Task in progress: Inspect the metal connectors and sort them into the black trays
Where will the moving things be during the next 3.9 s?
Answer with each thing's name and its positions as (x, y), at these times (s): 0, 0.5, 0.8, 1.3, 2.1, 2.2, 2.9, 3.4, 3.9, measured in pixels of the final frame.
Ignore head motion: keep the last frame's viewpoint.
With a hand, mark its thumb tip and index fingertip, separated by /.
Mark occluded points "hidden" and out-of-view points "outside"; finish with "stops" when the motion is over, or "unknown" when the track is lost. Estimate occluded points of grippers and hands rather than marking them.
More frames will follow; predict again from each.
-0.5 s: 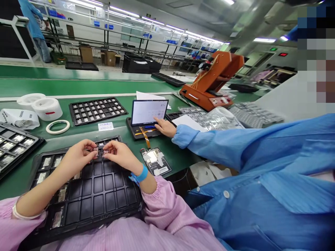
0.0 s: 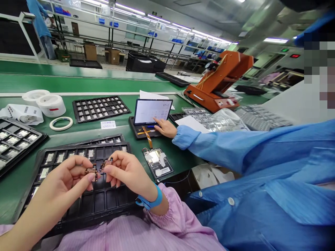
small metal connector: (92, 172) (91, 180) (94, 181) stops
small metal connector: (106, 165) (101, 174) (102, 175) (106, 174) stops
left hand: (97, 170)/(90, 165) (89, 178)/(87, 171) (92, 180)/(90, 171) (93, 184)/(92, 170) (94, 185)/(94, 170) stops
right hand: (101, 168)/(109, 167) (102, 176)/(109, 178) (103, 174)/(110, 178) (110, 169)/(116, 179) (110, 171)/(117, 181) stops

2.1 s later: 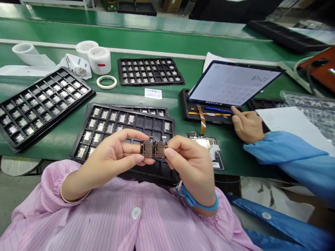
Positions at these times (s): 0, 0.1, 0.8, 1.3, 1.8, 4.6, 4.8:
left hand: (148, 156)/(146, 139) (147, 155)/(146, 140) (146, 153)/(146, 140) (146, 153)/(145, 139) (147, 154)/(147, 140) (46, 82)/(42, 82) (71, 89)/(71, 86)
right hand: (164, 146)/(171, 160) (164, 146)/(171, 160) (164, 147)/(170, 162) (163, 147)/(169, 161) (164, 148)/(172, 162) (166, 137)/(166, 140) (174, 125)/(172, 128)

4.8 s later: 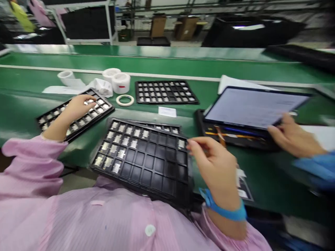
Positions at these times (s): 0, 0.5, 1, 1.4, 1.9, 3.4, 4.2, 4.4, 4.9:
small metal connector: (146, 134) (146, 135) (147, 136) (153, 135) (162, 146) (161, 163) (155, 164) stops
small metal connector: (182, 144) (180, 144) (180, 144) (179, 145) (174, 152) (169, 167) (172, 156) (177, 158) (166, 166)
left hand: (98, 105)/(98, 102) (147, 135)/(146, 134) (147, 137)/(145, 135) (158, 135)/(151, 131) (169, 145)/(163, 142) (168, 166)/(171, 161) (155, 165)/(163, 157) (154, 164)/(161, 156) (156, 165)/(162, 157)
right hand: (189, 144)/(186, 147) (183, 145)/(181, 143) (182, 145)/(182, 143) (181, 146)/(182, 146) (178, 153)/(173, 145) (172, 164)/(176, 160) (175, 156)/(177, 158) (177, 159)/(182, 164) (168, 162)/(173, 171)

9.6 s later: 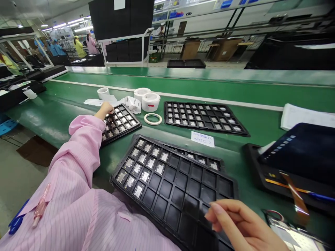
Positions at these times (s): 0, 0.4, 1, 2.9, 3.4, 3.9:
small metal connector: (164, 156) (164, 156) (161, 157) hidden hidden (173, 208)
small metal connector: (160, 168) (160, 168) (160, 168) (197, 203) (176, 218) (182, 218)

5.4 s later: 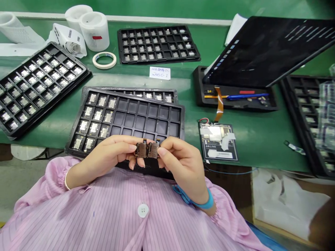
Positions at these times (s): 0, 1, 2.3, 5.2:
left hand: (140, 147)/(156, 147) (139, 146)/(155, 147) (139, 146)/(156, 145) (65, 51)/(63, 52)

